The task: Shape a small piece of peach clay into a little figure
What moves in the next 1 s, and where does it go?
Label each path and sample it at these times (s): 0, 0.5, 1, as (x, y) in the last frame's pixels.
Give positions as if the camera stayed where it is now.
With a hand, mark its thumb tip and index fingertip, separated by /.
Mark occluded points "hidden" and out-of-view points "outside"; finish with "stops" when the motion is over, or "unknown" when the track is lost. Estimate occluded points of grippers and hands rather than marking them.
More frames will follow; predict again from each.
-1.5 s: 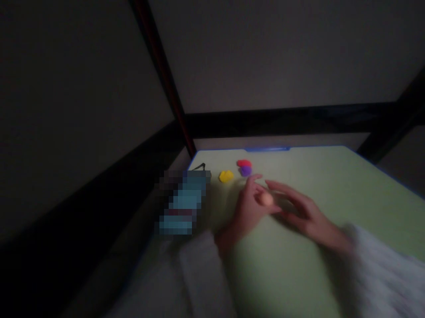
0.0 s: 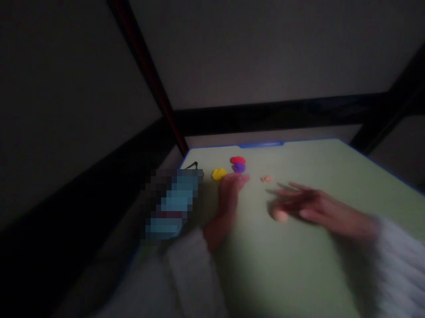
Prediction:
peach clay ball: (282, 216) (279, 210) (290, 205)
right hand: (292, 222)/(271, 215) (295, 206)/(274, 198) (291, 222)/(267, 203)

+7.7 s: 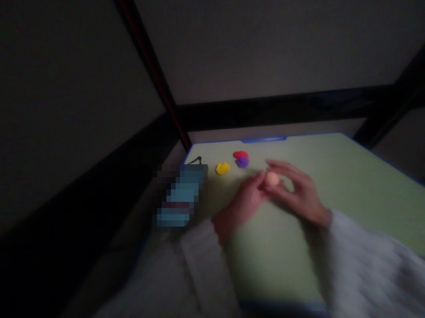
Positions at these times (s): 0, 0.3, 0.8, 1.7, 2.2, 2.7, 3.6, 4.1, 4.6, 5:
left hand: (266, 171)/(274, 176) (267, 173)/(270, 177) (266, 176)/(271, 179) (271, 182)/(276, 180) (271, 182)/(277, 180) (271, 182)/(275, 180) (270, 183)/(275, 179) (270, 183)/(272, 180) (272, 187)/(274, 177) (275, 191)/(269, 181)
right hand: (267, 189)/(265, 172) (268, 189)/(266, 170) (267, 190)/(265, 168) (271, 189)/(265, 177) (273, 188)/(268, 181) (277, 186)/(271, 185) (275, 186)/(270, 183) (277, 183)/(273, 181) (271, 189)/(269, 174) (271, 186)/(270, 179)

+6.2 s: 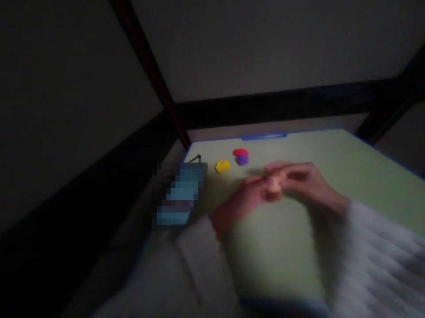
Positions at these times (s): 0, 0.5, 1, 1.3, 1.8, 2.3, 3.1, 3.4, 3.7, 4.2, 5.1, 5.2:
peach clay ball: (275, 185) (275, 182) (276, 187) (279, 191) (267, 174) (273, 179) stops
right hand: (278, 185)/(276, 181) (279, 174)/(280, 175) (281, 188)/(273, 182) (283, 187)/(281, 184) (290, 162)/(280, 164) (278, 174)/(273, 172) (277, 176)/(277, 171) (279, 179)/(275, 176) (278, 177)/(274, 166) (278, 178)/(277, 177) (276, 177)/(274, 177) (276, 175)/(275, 177)

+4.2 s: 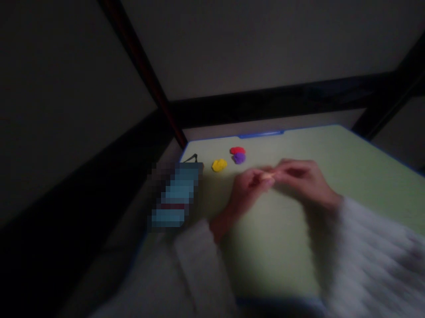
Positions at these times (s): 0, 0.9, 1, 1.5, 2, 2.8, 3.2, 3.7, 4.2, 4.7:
right hand: (274, 176)/(273, 176) (271, 175)/(270, 175) (271, 174)/(272, 176) (272, 175)/(273, 174) (272, 176)/(269, 175) (268, 185)/(264, 170) (274, 176)/(271, 172) (274, 176)/(273, 171) (276, 178)/(272, 173) (275, 177)/(272, 169)

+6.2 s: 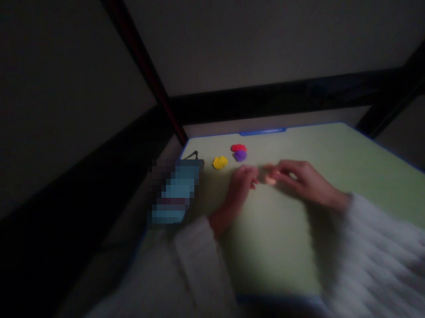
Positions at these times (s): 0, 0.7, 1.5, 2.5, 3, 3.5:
peach clay ball: (270, 179) (266, 178) (269, 177) (260, 166) hidden hidden
left hand: (256, 171)/(258, 174) (274, 187)/(270, 175) (266, 172)/(272, 171) (263, 170)/(256, 163) unknown
right hand: (273, 176)/(274, 181) (276, 171)/(273, 175) (276, 175)/(274, 171) (273, 167)/(264, 162) (265, 178)/(255, 158) (267, 177)/(261, 154)

